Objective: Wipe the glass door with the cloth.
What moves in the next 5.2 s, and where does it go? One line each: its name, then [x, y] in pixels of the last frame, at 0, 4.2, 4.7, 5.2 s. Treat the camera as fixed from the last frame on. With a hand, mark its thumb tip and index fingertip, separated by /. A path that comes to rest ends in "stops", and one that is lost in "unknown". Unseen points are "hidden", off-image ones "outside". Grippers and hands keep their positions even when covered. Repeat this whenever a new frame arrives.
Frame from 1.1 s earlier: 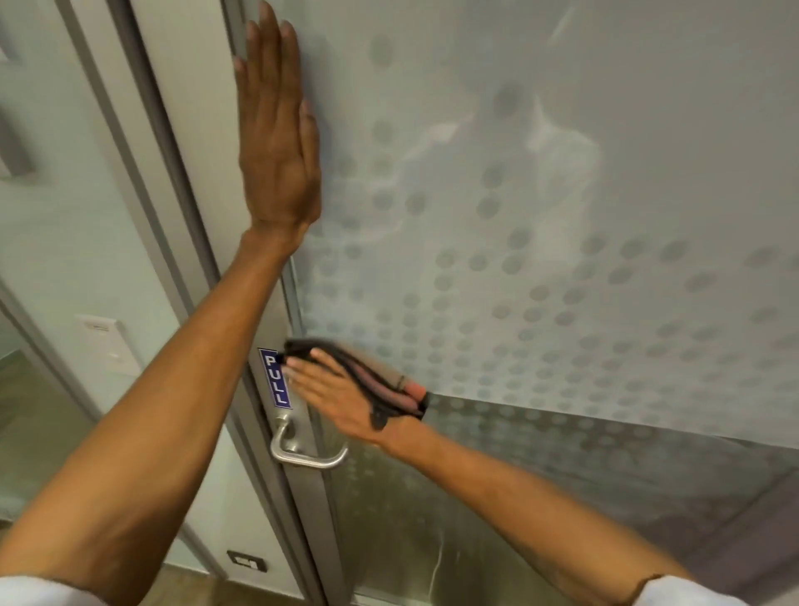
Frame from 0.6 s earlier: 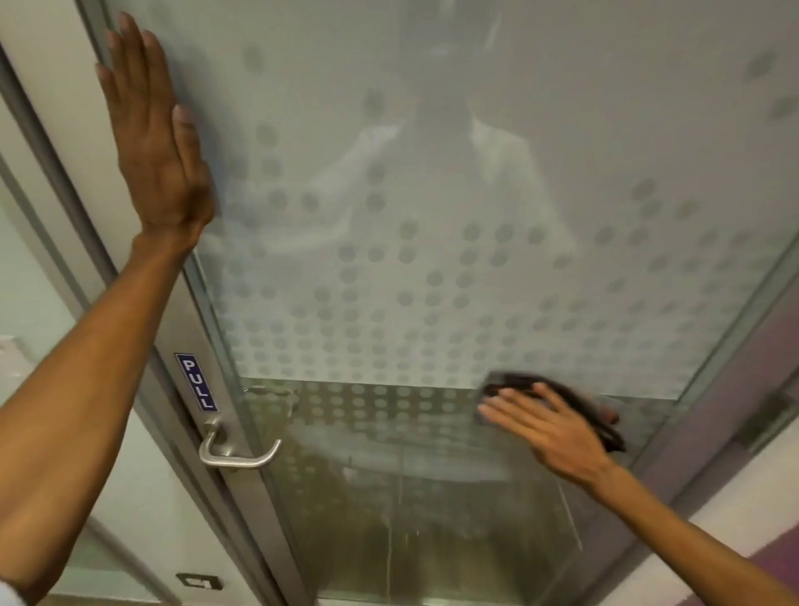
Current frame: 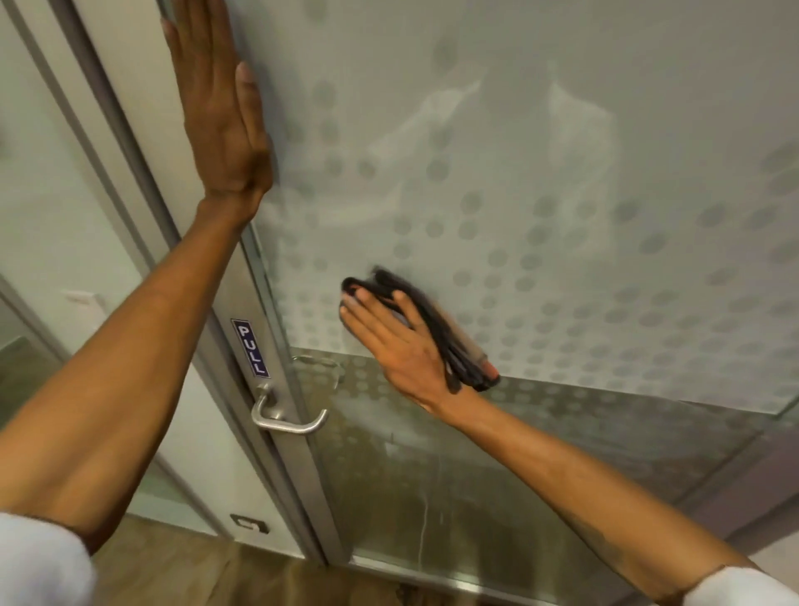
grey and orange cloth: [427, 327] hidden hidden [466, 422]

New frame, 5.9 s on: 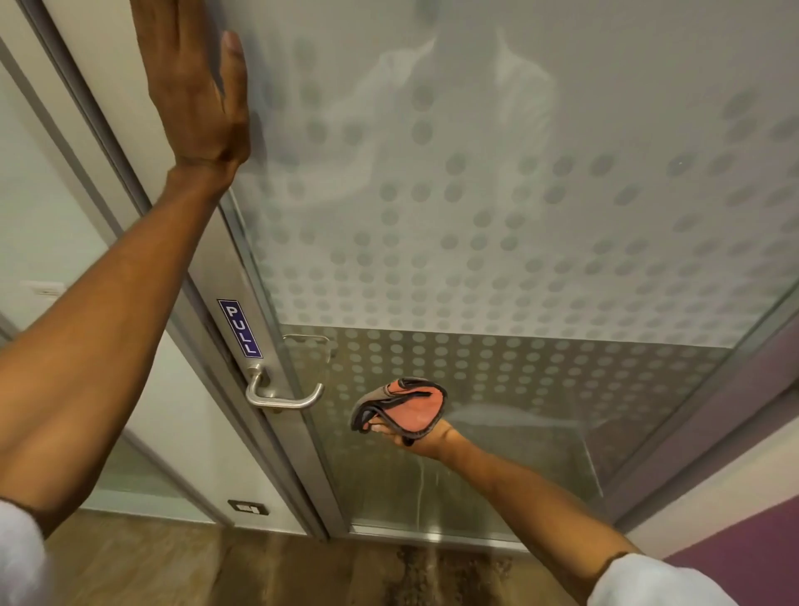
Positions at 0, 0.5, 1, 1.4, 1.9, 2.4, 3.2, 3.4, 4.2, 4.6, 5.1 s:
grey and orange cloth: [399, 407] [546, 422] [671, 420] [620, 525] [520, 428] [457, 443] [502, 403] [560, 396] [693, 447] [733, 479] [741, 585]
right hand: [397, 441]/[396, 404] [549, 464]/[547, 425] [696, 448]/[699, 441] [645, 487]/[590, 435] [576, 447]/[592, 314] [537, 404]/[539, 341] [570, 348]/[558, 309] [642, 333]/[624, 298] outside outside outside

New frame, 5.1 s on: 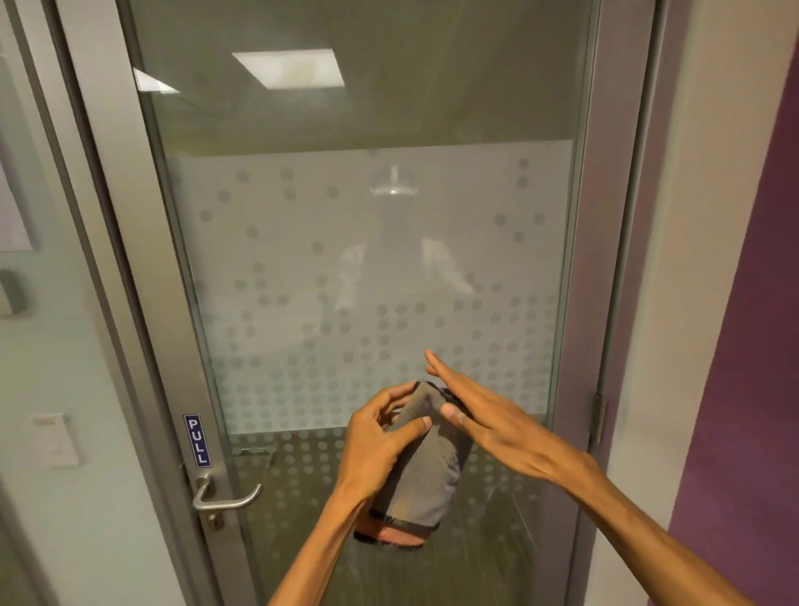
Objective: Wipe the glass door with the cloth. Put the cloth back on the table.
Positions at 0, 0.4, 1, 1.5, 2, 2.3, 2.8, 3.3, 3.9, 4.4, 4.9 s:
grey and orange cloth: [422, 465] [378, 539] outside [378, 529] outside outside hidden hidden hidden hidden hidden
left hand: [425, 425]/[417, 385] [387, 490]/[385, 440] outside/[324, 504] [229, 559]/[325, 550] outside outside unknown
right hand: [435, 407]/[425, 352] [389, 461]/[376, 419] [358, 542]/[321, 528] [483, 492]/[447, 466] [350, 594]/[319, 576] outside unknown

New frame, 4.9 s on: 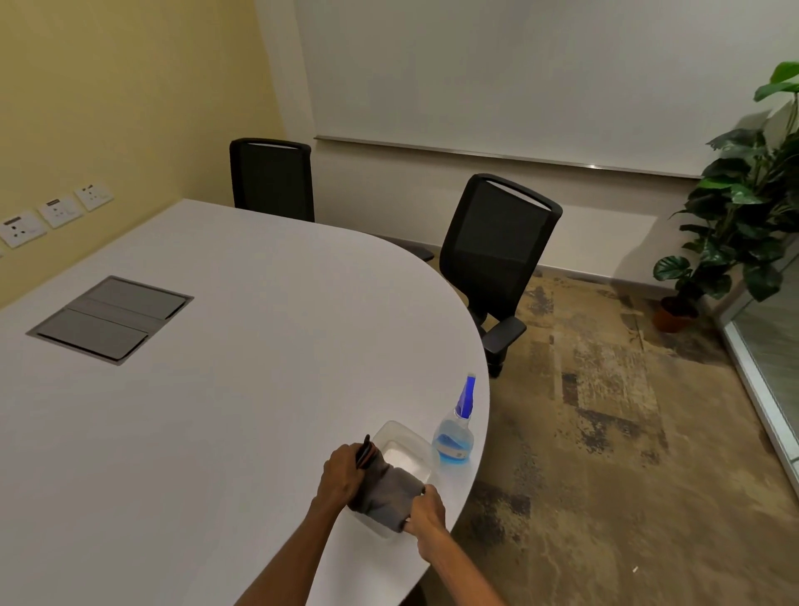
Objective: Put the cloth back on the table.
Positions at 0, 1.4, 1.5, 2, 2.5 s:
spray bottle with blue nozzle: [456, 427] [461, 429] [462, 428] [436, 390] [407, 439]
left hand: [365, 461]/[364, 455] [462, 409]/[471, 398] [469, 407]/[467, 397] [447, 371]/[443, 359] [408, 410]/[411, 401]
right hand: [428, 491]/[425, 494] [459, 401]/[468, 409] [455, 407]/[467, 406] [434, 370]/[446, 372] [406, 419]/[412, 411]

